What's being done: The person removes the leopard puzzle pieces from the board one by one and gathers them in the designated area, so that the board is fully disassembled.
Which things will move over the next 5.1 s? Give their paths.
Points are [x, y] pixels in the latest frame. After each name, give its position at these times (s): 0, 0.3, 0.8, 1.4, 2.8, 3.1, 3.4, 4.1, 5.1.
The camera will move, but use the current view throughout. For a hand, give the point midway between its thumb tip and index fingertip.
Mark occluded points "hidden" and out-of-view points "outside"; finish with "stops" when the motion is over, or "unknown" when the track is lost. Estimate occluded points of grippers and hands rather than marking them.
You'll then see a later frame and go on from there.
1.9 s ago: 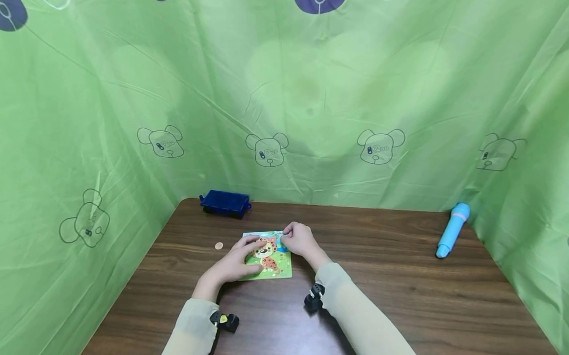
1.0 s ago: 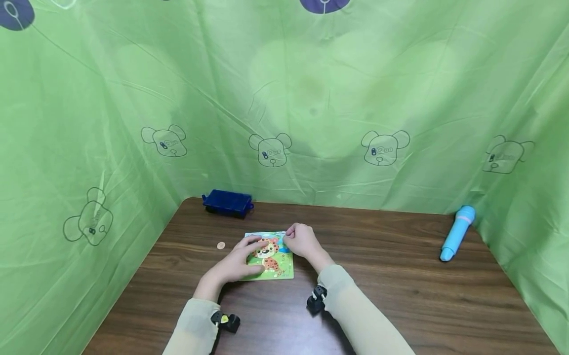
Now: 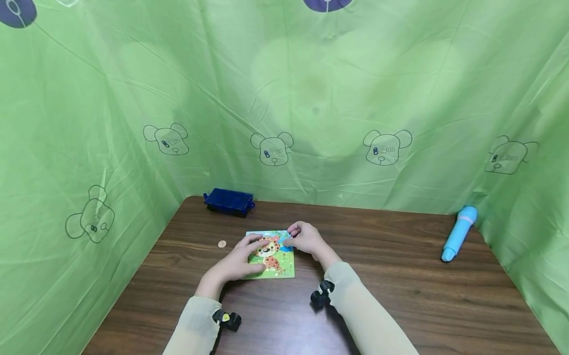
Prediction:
blue-green corner puzzle piece: [284, 239] [284, 238] [285, 237] [285, 234] [392, 240] [395, 243] stops
right hand: [284, 240] [283, 240] [282, 240] [287, 234] [398, 236] [400, 240] [400, 245] [403, 241] [361, 229]

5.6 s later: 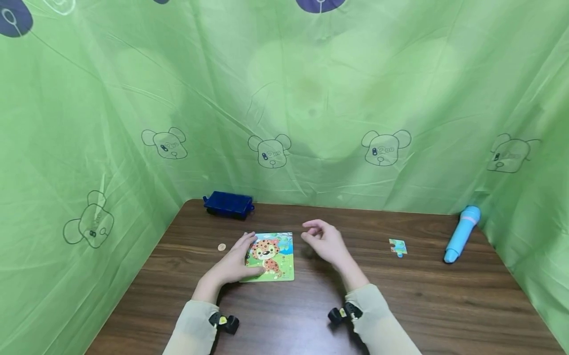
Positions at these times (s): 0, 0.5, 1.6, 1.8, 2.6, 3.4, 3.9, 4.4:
right hand: [302, 233] [270, 240] [272, 245] [271, 246] [271, 247] [269, 245] stops

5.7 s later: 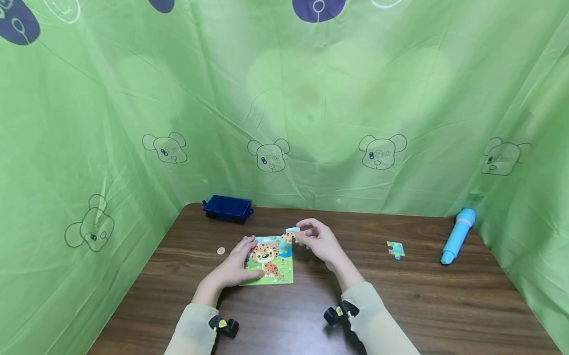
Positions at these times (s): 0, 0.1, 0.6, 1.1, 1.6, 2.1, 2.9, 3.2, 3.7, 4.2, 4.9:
orange spotted puzzle piece: [292, 235] [296, 235] [320, 231] [347, 230] [369, 239] [371, 244] stops
right hand: [295, 232] [300, 232] [327, 229] [354, 229] [375, 237] [378, 244] [378, 247] [378, 247] [381, 244] [376, 239] [341, 238]

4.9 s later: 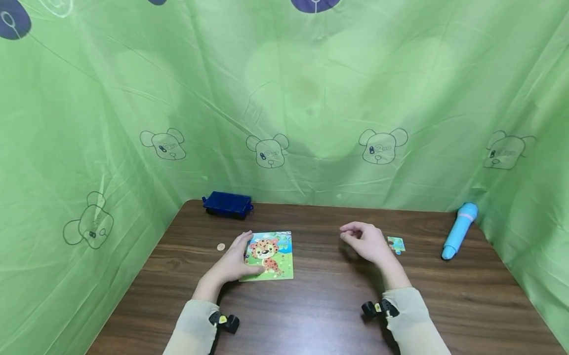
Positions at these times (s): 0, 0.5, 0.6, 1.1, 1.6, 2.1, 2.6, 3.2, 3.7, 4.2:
right hand: [341, 235] [270, 239] [263, 239] [258, 242] stops

